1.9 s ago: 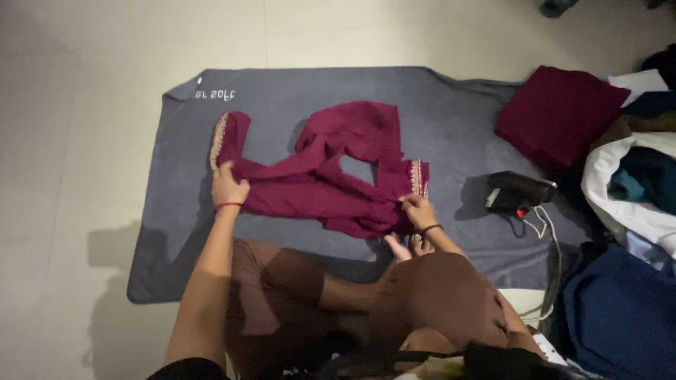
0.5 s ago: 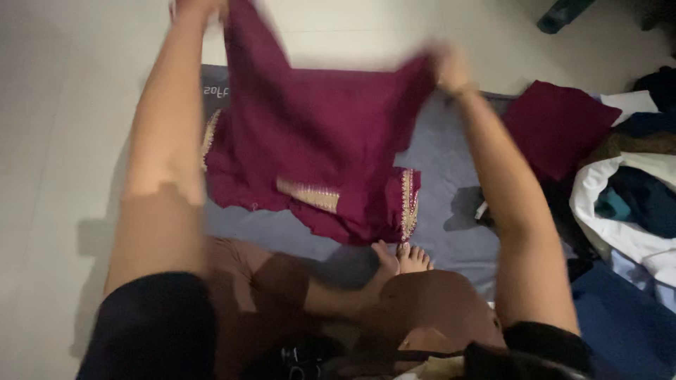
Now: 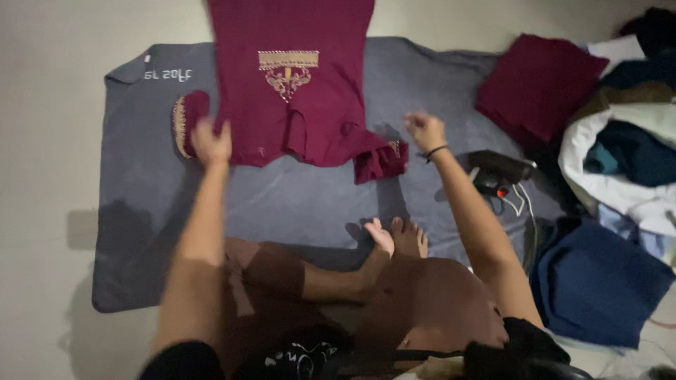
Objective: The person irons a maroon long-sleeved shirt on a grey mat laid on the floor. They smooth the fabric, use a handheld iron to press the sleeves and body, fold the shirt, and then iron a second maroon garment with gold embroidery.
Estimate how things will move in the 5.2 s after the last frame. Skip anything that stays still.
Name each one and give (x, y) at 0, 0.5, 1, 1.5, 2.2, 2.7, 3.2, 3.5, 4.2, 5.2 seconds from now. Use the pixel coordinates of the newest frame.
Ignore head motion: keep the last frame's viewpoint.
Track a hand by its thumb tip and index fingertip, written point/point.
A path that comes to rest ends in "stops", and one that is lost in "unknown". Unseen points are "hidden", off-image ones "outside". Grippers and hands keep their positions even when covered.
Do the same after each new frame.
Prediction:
maroon shirt with gold embroidery: (290, 84) (295, 113) (226, 106) (260, 120) (239, 120) (228, 124) (226, 123) (223, 130) (218, 138) (221, 121)
left hand: (231, 118)/(209, 114) (214, 142)/(216, 147) (196, 134)/(177, 129) (355, 206)/(349, 206) (345, 216)/(335, 215) (334, 226)/(339, 227) (338, 231)/(339, 231) (341, 231)/(339, 236) (307, 218)/(306, 219) (295, 160)/(299, 153)
right hand: (406, 121)/(406, 114) (403, 179)/(410, 168) (371, 220)/(368, 206) (425, 142)/(415, 131) (361, 215)/(359, 209) (356, 240)/(353, 234) (373, 211)/(367, 189) (381, 202)/(365, 191) (383, 207)/(371, 203) (358, 190)/(363, 185)

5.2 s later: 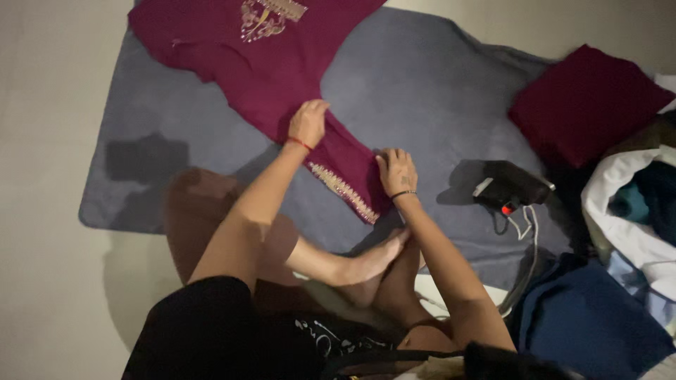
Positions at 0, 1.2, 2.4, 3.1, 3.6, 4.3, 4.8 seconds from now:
maroon shirt with gold embroidery: (262, 44) (266, 48) (262, 55) (272, 56) (270, 57) (262, 47) (262, 47)
left hand: (323, 111)/(328, 105) (361, 148)/(338, 103) (299, 121)/(293, 110) (288, 127)/(281, 130) (283, 120)/(274, 129) (363, 168)/(361, 121) (368, 208)/(380, 178)
right hand: (377, 158)/(384, 155) (355, 210)/(356, 160) (344, 190)/(352, 154) (337, 181)/(335, 172) (334, 181)/(339, 177) (408, 188)/(418, 178) (470, 186)/(487, 181)

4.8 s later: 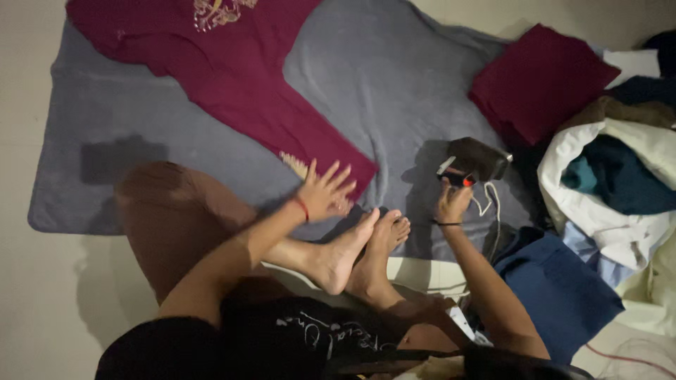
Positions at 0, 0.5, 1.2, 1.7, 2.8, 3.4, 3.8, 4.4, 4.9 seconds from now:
maroon shirt with gold embroidery: (218, 36) (218, 36) (218, 36) (218, 36) (217, 52) (230, 53) (226, 50) (228, 44) (229, 45)
black corded clothes iron: (472, 163) (394, 133) (323, 162) (323, 153) (349, 171) (329, 156) (327, 157) (339, 176) (339, 182)
left hand: (344, 208)/(354, 175) (273, 127)/(267, 106) (261, 144)/(267, 112) (265, 126)/(263, 103) (295, 193)/(306, 177) (284, 150)/(272, 162) (284, 148)/(281, 154) (265, 132)/(259, 131) (259, 126)/(254, 129)
right hand: (446, 176)/(462, 170) (415, 113)/(404, 123) (318, 156)/(332, 143) (317, 152)/(331, 142) (336, 163)/(344, 148) (311, 145)/(323, 132) (311, 146)/(322, 142) (332, 170)/(337, 156) (340, 186)/(341, 171)

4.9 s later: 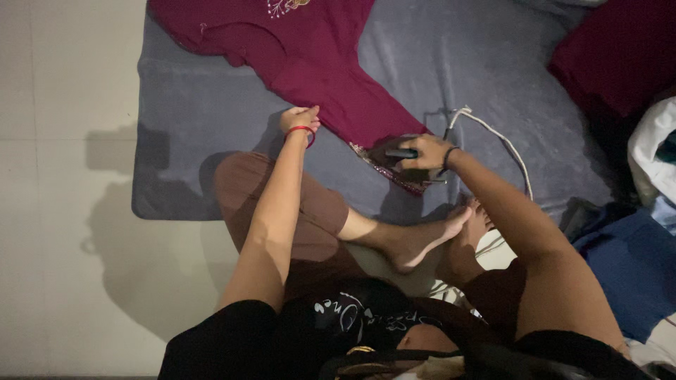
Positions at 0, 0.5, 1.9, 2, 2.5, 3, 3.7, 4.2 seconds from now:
black corded clothes iron: (404, 159) (390, 154) (328, 132) (319, 133) (376, 140) (339, 124) (400, 147) (386, 115)
left hand: (318, 107)/(312, 110) (304, 102)/(297, 101) (275, 100)/(255, 82) (273, 100)/(253, 81) (292, 76)/(285, 67) (289, 85)/(301, 64) (327, 78)/(338, 70) (331, 82)/(353, 57)
right hand: (402, 164)/(401, 149) (382, 157)/(384, 142) (316, 135)/(321, 121) (309, 134)/(314, 120) (368, 140)/(372, 129) (329, 118)/(333, 105) (393, 138)/(399, 124) (380, 107)/(389, 102)

